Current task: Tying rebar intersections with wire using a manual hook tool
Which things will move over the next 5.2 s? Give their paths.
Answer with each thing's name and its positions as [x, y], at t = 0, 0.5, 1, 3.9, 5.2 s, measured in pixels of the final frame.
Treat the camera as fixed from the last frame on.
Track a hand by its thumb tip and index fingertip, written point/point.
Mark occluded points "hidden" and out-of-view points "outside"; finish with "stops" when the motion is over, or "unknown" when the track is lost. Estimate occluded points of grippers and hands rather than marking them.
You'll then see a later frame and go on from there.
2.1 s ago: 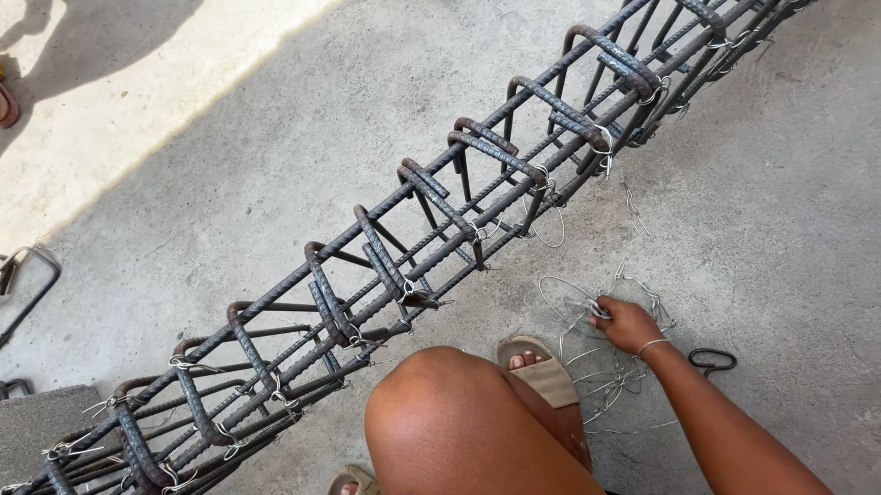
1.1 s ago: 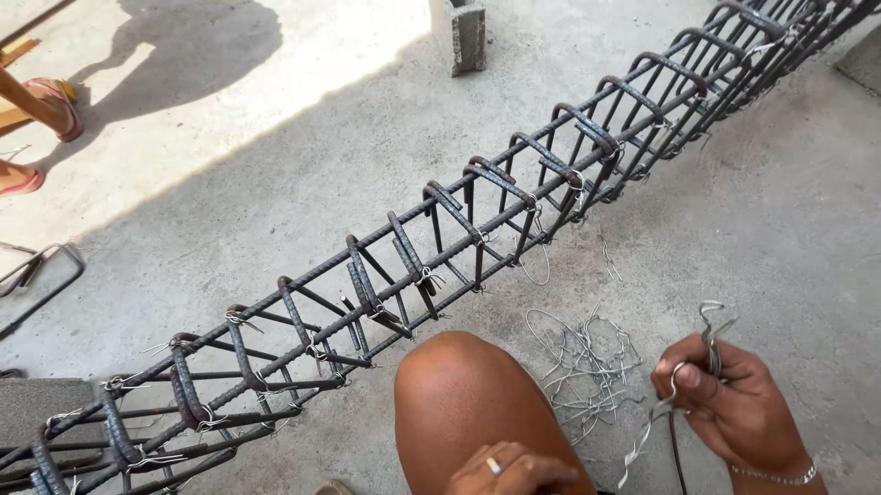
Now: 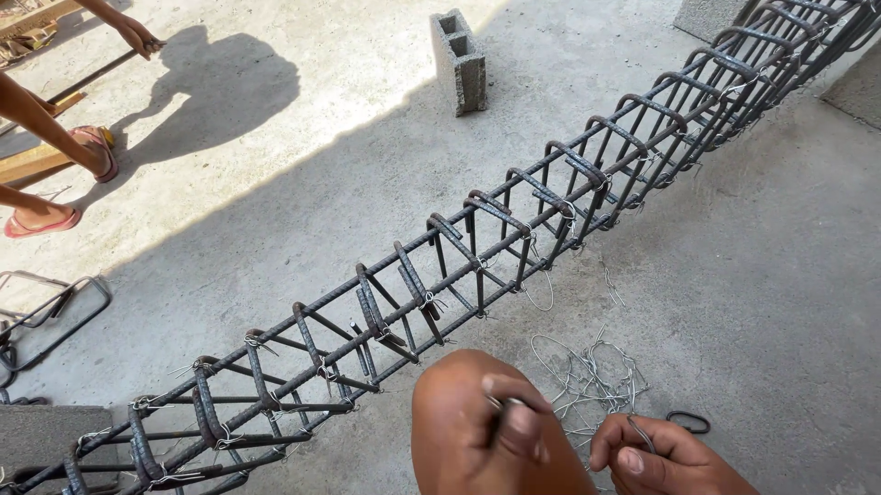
metal tying hook with loop handle: [686, 424] [686, 424] [686, 424] [344, 268] [262, 260]
small bunch of tie wires: [578, 419] [564, 443] [586, 483] [194, 307] [284, 317]
left hand: [521, 405]/[543, 412] [520, 429]/[529, 423] [593, 472]/[585, 401] [213, 319]/[216, 267] [280, 317]/[296, 307]
right hand: [621, 450]/[597, 463] [633, 440]/[589, 432] [610, 469]/[600, 473] [424, 140]/[430, 152] [321, 286]/[313, 282]

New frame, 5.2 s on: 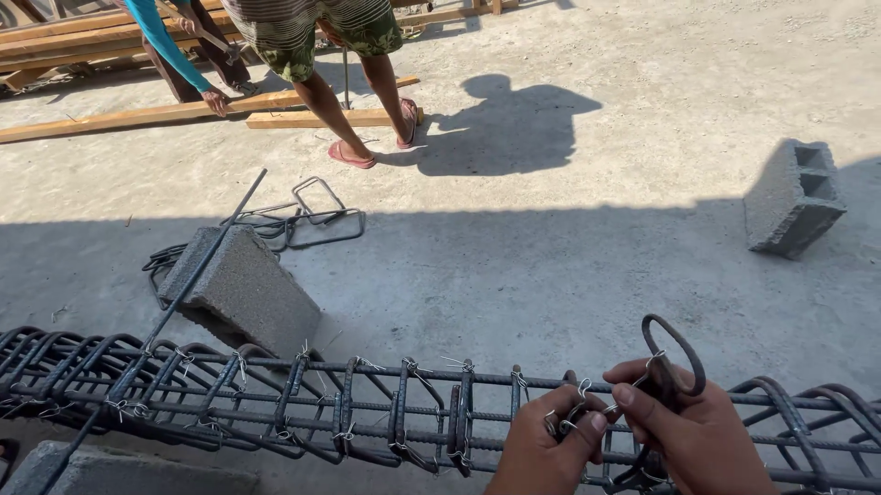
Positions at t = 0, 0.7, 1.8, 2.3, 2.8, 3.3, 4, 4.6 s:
metal tying hook with loop handle: [663, 385] [662, 405] [673, 411] [668, 416] [675, 416] [717, 413] [700, 422] [743, 450]
small bunch of tie wires: [578, 406] [582, 417] [588, 430] [589, 419] [580, 430] [515, 369] [530, 359] [549, 355]
left hand: [596, 417]/[610, 414] [593, 427]/[604, 431] [589, 429]/[600, 436] [595, 423]/[597, 437] [600, 436]/[616, 443] [511, 370]/[505, 362] [510, 369]/[510, 352] [522, 364]/[525, 361]
right hand: [623, 396]/[608, 382] [612, 413]/[603, 400] [610, 410]/[615, 402] [608, 401]/[595, 386] [625, 396]/[604, 380] [746, 366]/[661, 358] [762, 441]/[729, 440] [808, 472]/[795, 470]

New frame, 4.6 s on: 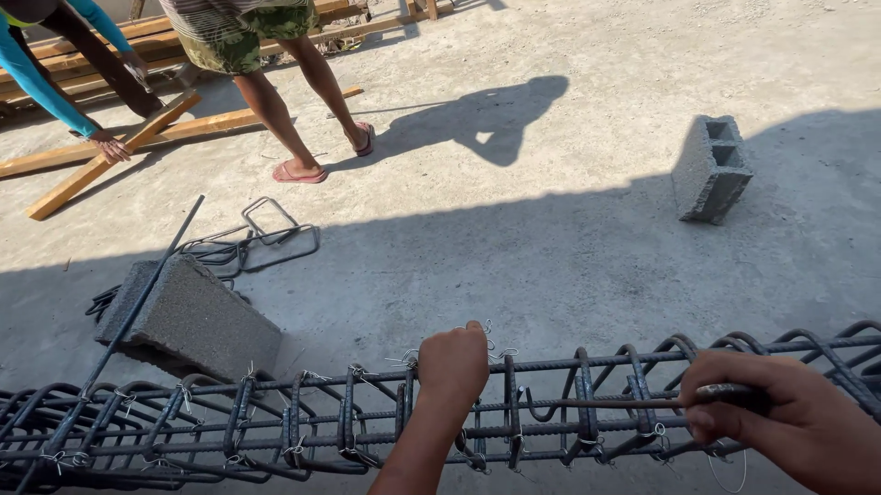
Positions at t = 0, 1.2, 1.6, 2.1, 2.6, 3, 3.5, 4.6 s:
metal tying hook with loop handle: [647, 403] [643, 398] [643, 396] [637, 389] [618, 388] [607, 380] [596, 356] [492, 319]
small bunch of tie wires: [487, 341] [491, 341] [492, 333] [498, 343] [505, 355] [511, 364] [510, 352] [484, 338]
left hand: [463, 353]/[466, 350] [471, 351]/[475, 347] [474, 344]/[485, 324] [525, 367]/[525, 364] [548, 385]/[549, 376] [495, 371]/[512, 343] [487, 359]/[520, 324] [483, 348]/[487, 321]
right hand: [698, 413]/[688, 413] [691, 430]/[679, 419] [672, 379]/[674, 393] [675, 359]/[662, 373] [642, 383]/[636, 392] [636, 394]/[621, 376] [682, 345]/[648, 320] [492, 250]/[476, 284]

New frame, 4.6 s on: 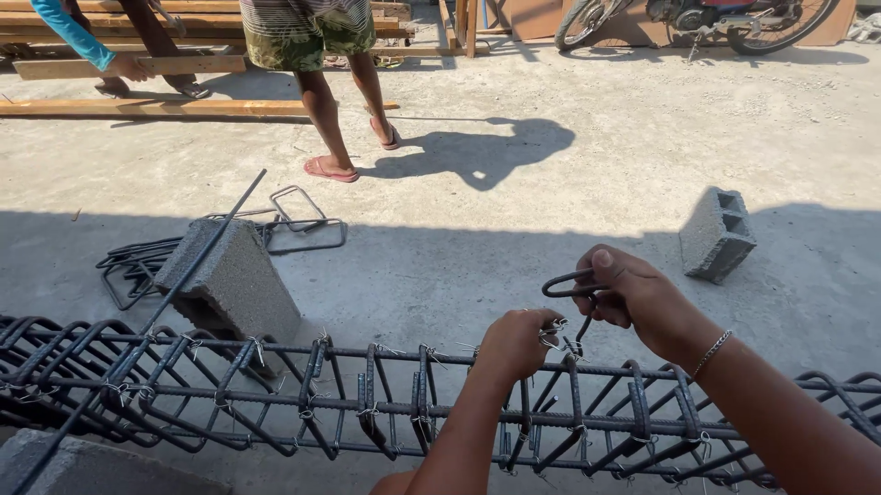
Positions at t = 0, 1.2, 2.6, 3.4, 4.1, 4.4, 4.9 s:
metal tying hook with loop handle: [589, 309] [558, 334] [599, 299] [597, 292] [605, 281] [596, 288] [593, 291]
small bunch of tie wires: [553, 334] [551, 340] [565, 346] [566, 340] [586, 320] [588, 316] [578, 324]
left hand: [552, 343]/[556, 320] [528, 347]/[542, 339] [544, 352]/[571, 315] [567, 350]/[569, 324] [570, 326]/[595, 308] [584, 319]/[590, 305] [573, 329]/[584, 311]
right hand: [601, 248]/[574, 278] [547, 329]/[560, 279] [619, 278]/[595, 236] [616, 282]/[605, 263] [611, 268]/[621, 257] [612, 255]/[621, 240] [599, 240]/[611, 246]

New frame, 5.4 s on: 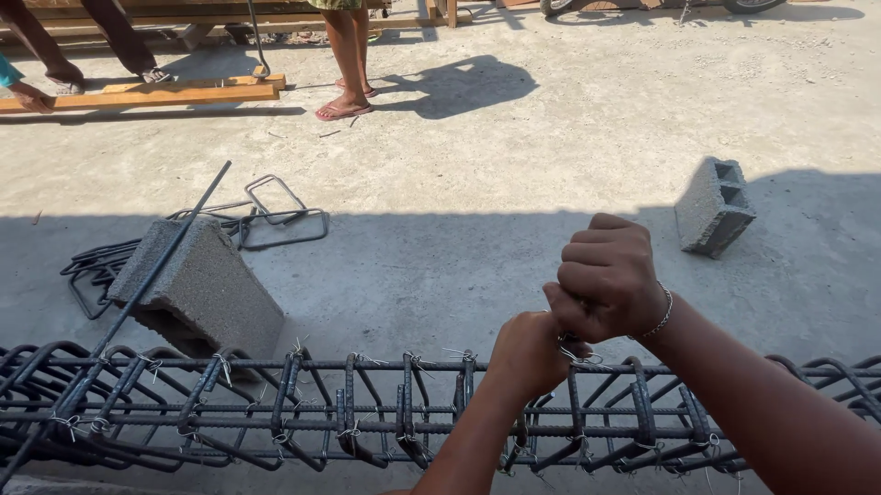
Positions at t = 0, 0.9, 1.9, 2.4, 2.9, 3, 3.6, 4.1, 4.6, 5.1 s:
metal tying hook with loop handle: [567, 330] [607, 334] [606, 325] [601, 309] [608, 320] [604, 322] [608, 321] [604, 318] [617, 305] [662, 349]
small bunch of tie wires: [575, 351] [553, 356] [556, 359] [570, 346] [554, 355] [545, 347] [508, 315] [510, 319] [516, 336] [496, 331]
left hand: [572, 351]/[578, 338] [541, 358]/[568, 327] [562, 368]/[575, 338] [583, 343]/[592, 331] [561, 356]/[582, 329] [558, 343]/[565, 327] [518, 315]/[530, 310] [517, 318]/[531, 312] [518, 335]/[528, 327] [501, 353]/[536, 324]
right hand: [544, 280]/[585, 299] [622, 315]/[615, 273] [608, 312]/[591, 261] [597, 304]/[603, 260] [614, 314]/[624, 269] [615, 309]/[613, 262] [628, 303]/[607, 266] [627, 301]/[598, 276] [615, 254]/[593, 243] [714, 302]/[706, 271]

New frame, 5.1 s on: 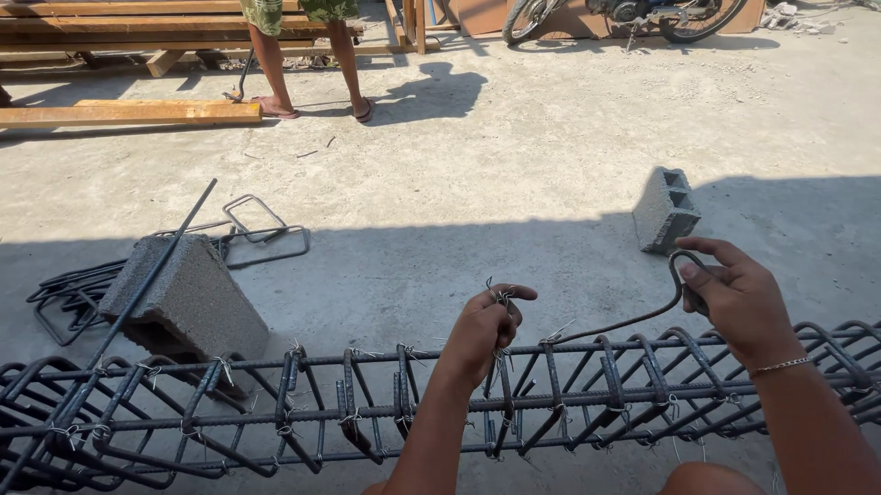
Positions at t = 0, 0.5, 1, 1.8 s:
metal tying hook with loop handle: [644, 316] [643, 322] [628, 308] [632, 373]
small bunch of tie wires: [498, 305] [529, 325] [538, 337] [566, 370]
left hand: [504, 323]/[534, 297] [541, 321]/[552, 297] [554, 336]/[545, 336] [576, 357]/[571, 349]
right hand: [686, 270]/[678, 245] [658, 301]/[649, 294] [621, 291]/[605, 286] [601, 356]/[589, 358]

